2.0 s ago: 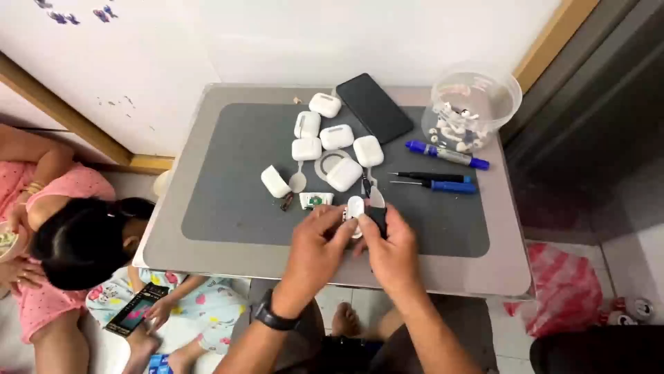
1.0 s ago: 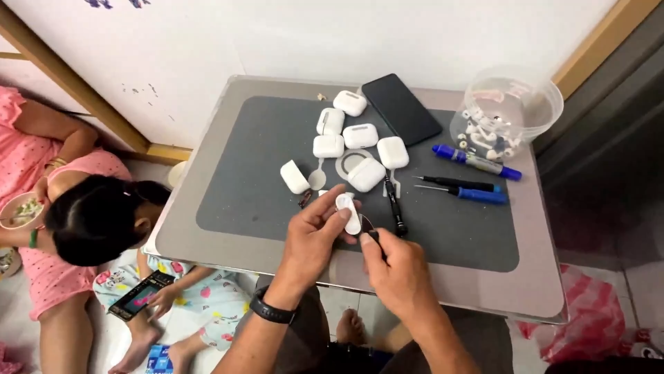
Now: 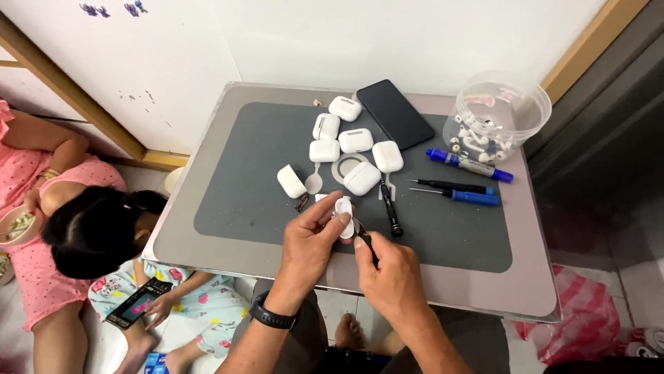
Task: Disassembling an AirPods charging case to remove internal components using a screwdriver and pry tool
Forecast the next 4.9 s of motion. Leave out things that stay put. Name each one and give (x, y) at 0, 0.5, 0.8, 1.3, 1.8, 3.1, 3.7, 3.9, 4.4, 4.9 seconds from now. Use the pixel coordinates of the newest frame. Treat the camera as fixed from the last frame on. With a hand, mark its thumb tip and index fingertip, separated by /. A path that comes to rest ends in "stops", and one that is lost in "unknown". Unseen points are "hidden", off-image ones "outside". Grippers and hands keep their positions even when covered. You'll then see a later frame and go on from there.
black-handled pry tool: (365, 240) (365, 236) (367, 270) (389, 264) (426, 249) (406, 212) (406, 227) (405, 222) (405, 226) (490, 246)
white case lid shell: (344, 218) (345, 220) (343, 218) (346, 218) (260, 155) (340, 162) (387, 235) (394, 237) (377, 229) (260, 137)
white inner lid liner: (344, 216) (346, 218) (342, 218) (336, 211) (251, 154) (278, 147) stops
left hand: (344, 220)/(344, 196) (342, 220)/(346, 201) (334, 210)/(350, 201) (336, 202)/(348, 201) (260, 159)/(260, 149) (308, 193)/(320, 171) (372, 235)/(376, 225) (372, 237)/(377, 231) (354, 224)/(357, 218) (256, 134)/(239, 118)
right hand: (361, 245)/(363, 256) (359, 243)/(374, 263) (356, 241)/(344, 256) (378, 243)/(364, 251) (418, 235)/(407, 232) (382, 210)/(377, 192) (383, 220)/(372, 218) (383, 216)/(372, 221) (380, 219)/(376, 209) (474, 228)/(460, 217)

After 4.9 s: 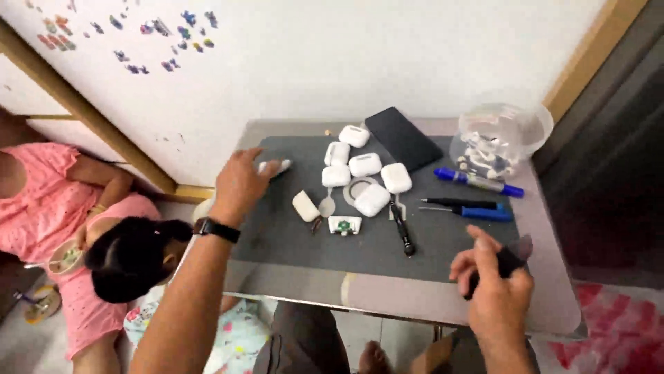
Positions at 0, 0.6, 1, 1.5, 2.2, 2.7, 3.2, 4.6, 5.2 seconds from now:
black-handled pry tool: (503, 264) (493, 258) (488, 255) (474, 244) (490, 256) (485, 251) (509, 255) stops
white case lid shell: (277, 167) (280, 144) stops
hollow white case body shell: (305, 206) (305, 206) (295, 192) (284, 160) stops
small copper-coloured component: (315, 224) (315, 224) (315, 224) (315, 224) (305, 227) (311, 229) (252, 161) (271, 162) (271, 162)
white case insert with green circuit board: (344, 225) (344, 225) (344, 225) (344, 225) (344, 225) (344, 225) (344, 225) (391, 257) (399, 263)
black precision screwdriver: (402, 229) (402, 229) (402, 229) (402, 229) (402, 229) (402, 229) (402, 229) (471, 257) (440, 267)
left hand: (274, 164)/(259, 151) (310, 181)/(294, 169) (293, 196)/(296, 176) (298, 185)/(287, 173) (304, 230)/(302, 230) (307, 231)/(303, 230) (249, 167)/(248, 158) (385, 260)/(381, 251) (392, 276)/(396, 259)
right hand: (483, 245)/(469, 235) (470, 243)/(458, 232) (464, 244)/(453, 234) (449, 241)/(458, 213) (486, 261)/(481, 225) (465, 239)/(465, 216) (482, 196)/(467, 191) (458, 257)/(462, 253) (438, 261)/(452, 246)

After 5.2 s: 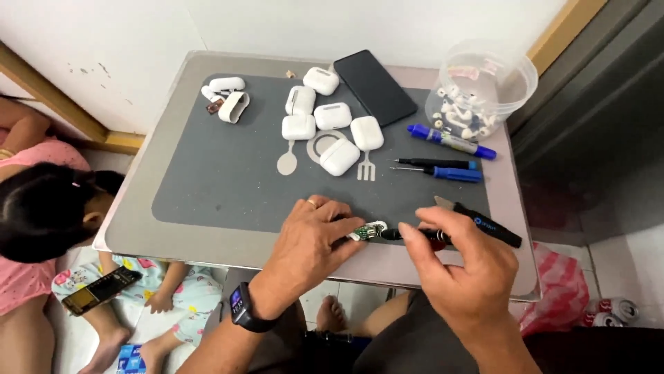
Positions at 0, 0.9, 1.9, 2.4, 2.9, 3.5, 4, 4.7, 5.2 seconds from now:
black precision screwdriver: (415, 235) (442, 232) (424, 237) (421, 236) (403, 209) (394, 208) (392, 202) (387, 204) (392, 201)
right hand: (411, 228)/(428, 211) (450, 227)/(458, 190) (421, 231)/(431, 208) (419, 228)/(424, 207) (394, 197)/(389, 182) (388, 197)/(386, 182) (380, 189)/(380, 173) (387, 207)/(356, 173) (392, 205)/(365, 168)

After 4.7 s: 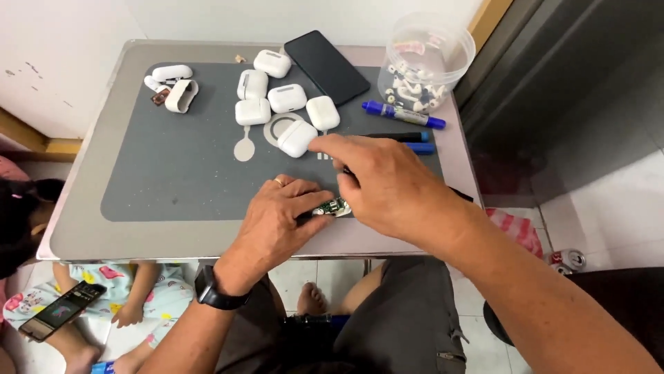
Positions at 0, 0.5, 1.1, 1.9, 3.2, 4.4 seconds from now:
white case insert with green circuit board: (332, 208) (333, 206) (332, 206) (333, 205) (337, 204) (316, 197)
black precision screwdriver: (347, 172) (353, 170) (357, 171) (354, 169) (366, 178) (352, 185)
left hand: (324, 220)/(331, 198) (324, 220)/(332, 198) (325, 218)/(330, 197) (325, 218)/(332, 197) (338, 204)/(344, 195) (316, 209)/(328, 186)
right hand: (348, 178)/(315, 145) (354, 176)/(324, 141) (344, 172)/(342, 132) (339, 168)/(341, 144) (355, 186)/(339, 137) (337, 214)/(341, 194)

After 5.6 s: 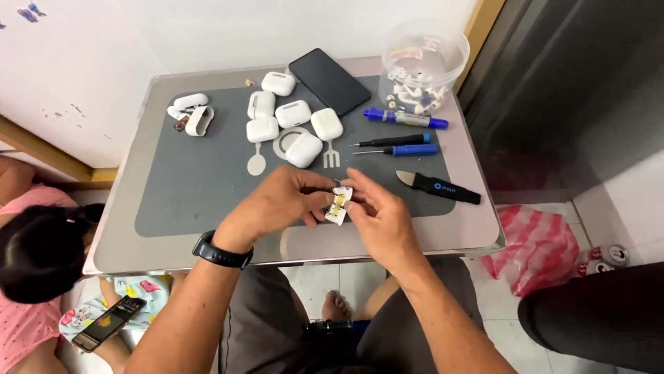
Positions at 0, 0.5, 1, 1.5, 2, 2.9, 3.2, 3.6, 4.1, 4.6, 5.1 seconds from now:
white case insert with green circuit board: (338, 205) (341, 205) (340, 204) (327, 198) (330, 200) (328, 198) stops
left hand: (330, 199)/(336, 192) (328, 213)/(334, 187) (326, 212)/(328, 189) (331, 209)/(328, 185) (333, 215)/(337, 193) (332, 210)/(331, 191) (328, 208)/(325, 188) stops
right hand: (348, 208)/(350, 168) (355, 206)/(351, 177) (351, 205)/(351, 183) (337, 202)/(339, 190) (338, 203)/(334, 198) (339, 197)/(335, 203) (336, 196)/(335, 208) (338, 198)/(332, 198) (337, 197)/(330, 201) (368, 191)/(364, 181) (336, 202)/(328, 196)

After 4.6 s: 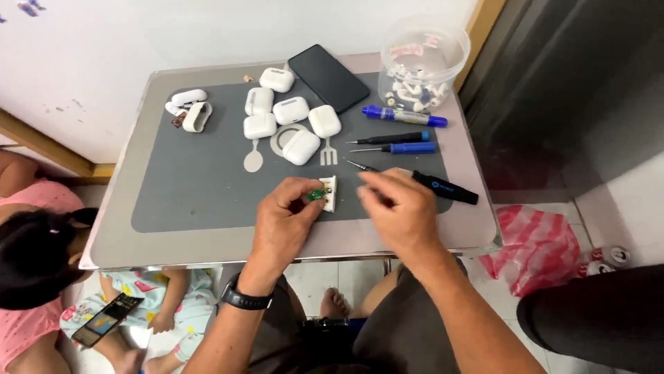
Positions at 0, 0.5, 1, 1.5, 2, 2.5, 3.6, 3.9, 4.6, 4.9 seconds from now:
closed white AirPods case: (301, 146) (301, 146) (301, 146) (301, 146) (301, 146) (301, 146) (301, 146) (301, 146) (294, 142) (316, 140)
left hand: (323, 205)/(322, 187) (321, 206)/(322, 188) (321, 205)/(320, 186) (322, 205)/(322, 187) (321, 205)/(321, 185) (321, 205)/(318, 183) (289, 220)/(298, 212) (295, 215)/(289, 219) (281, 142)/(279, 147) (243, 149)/(255, 157)
right hand: (364, 187)/(358, 177) (331, 198)/(323, 193) (329, 192)/(324, 193) (331, 192)/(330, 203) (334, 191)/(328, 200) (334, 191)/(327, 192) (327, 201)/(324, 183) (330, 197)/(328, 181) (295, 159)/(295, 126) (314, 160)/(307, 108)

